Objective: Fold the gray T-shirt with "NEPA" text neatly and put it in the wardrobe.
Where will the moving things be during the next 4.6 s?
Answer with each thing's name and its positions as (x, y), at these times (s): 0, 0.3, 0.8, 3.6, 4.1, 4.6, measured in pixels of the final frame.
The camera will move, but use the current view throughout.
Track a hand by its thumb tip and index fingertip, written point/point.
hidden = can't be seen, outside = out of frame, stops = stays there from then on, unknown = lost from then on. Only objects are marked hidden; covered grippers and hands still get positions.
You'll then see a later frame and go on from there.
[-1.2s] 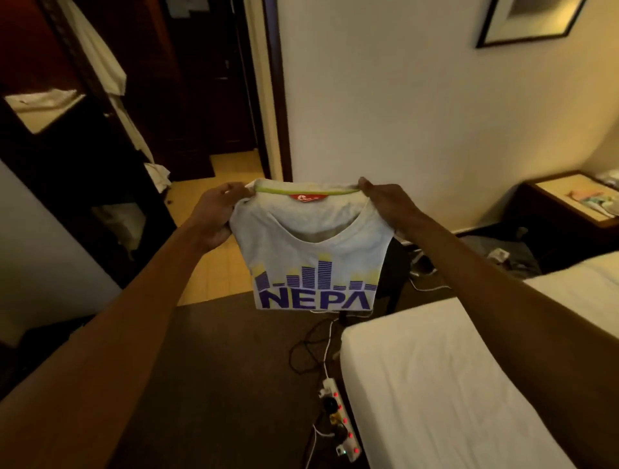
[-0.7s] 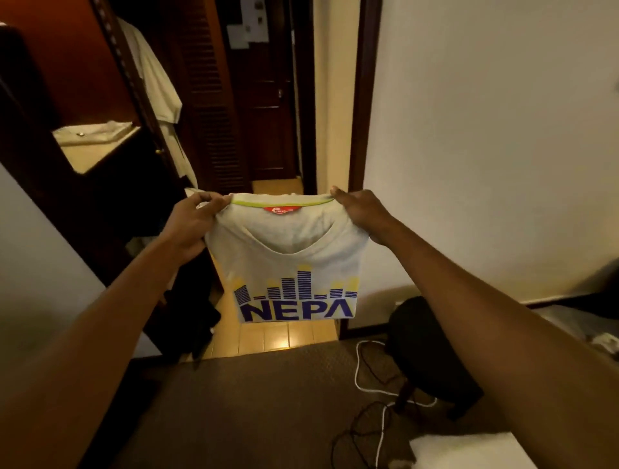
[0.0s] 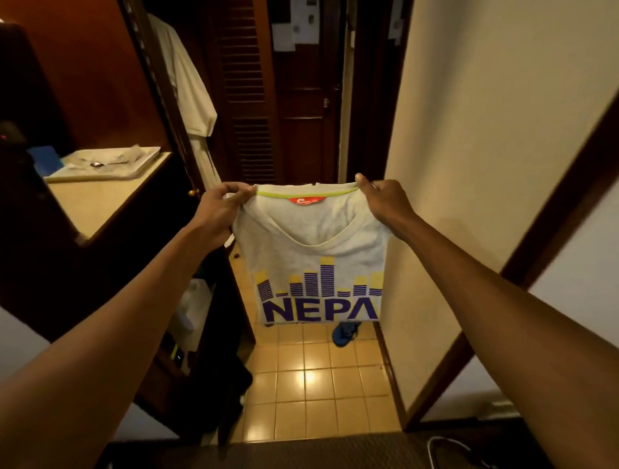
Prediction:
gray NEPA T-shirt: (313, 255) (297, 198) (287, 150) hidden hidden (150, 241)
left hand: (257, 186)/(253, 192) (255, 154)/(256, 159) (254, 124)/(255, 128) unknown
right hand: (358, 175)/(373, 203) (331, 145)/(341, 163) (304, 111)/(309, 127) unknown

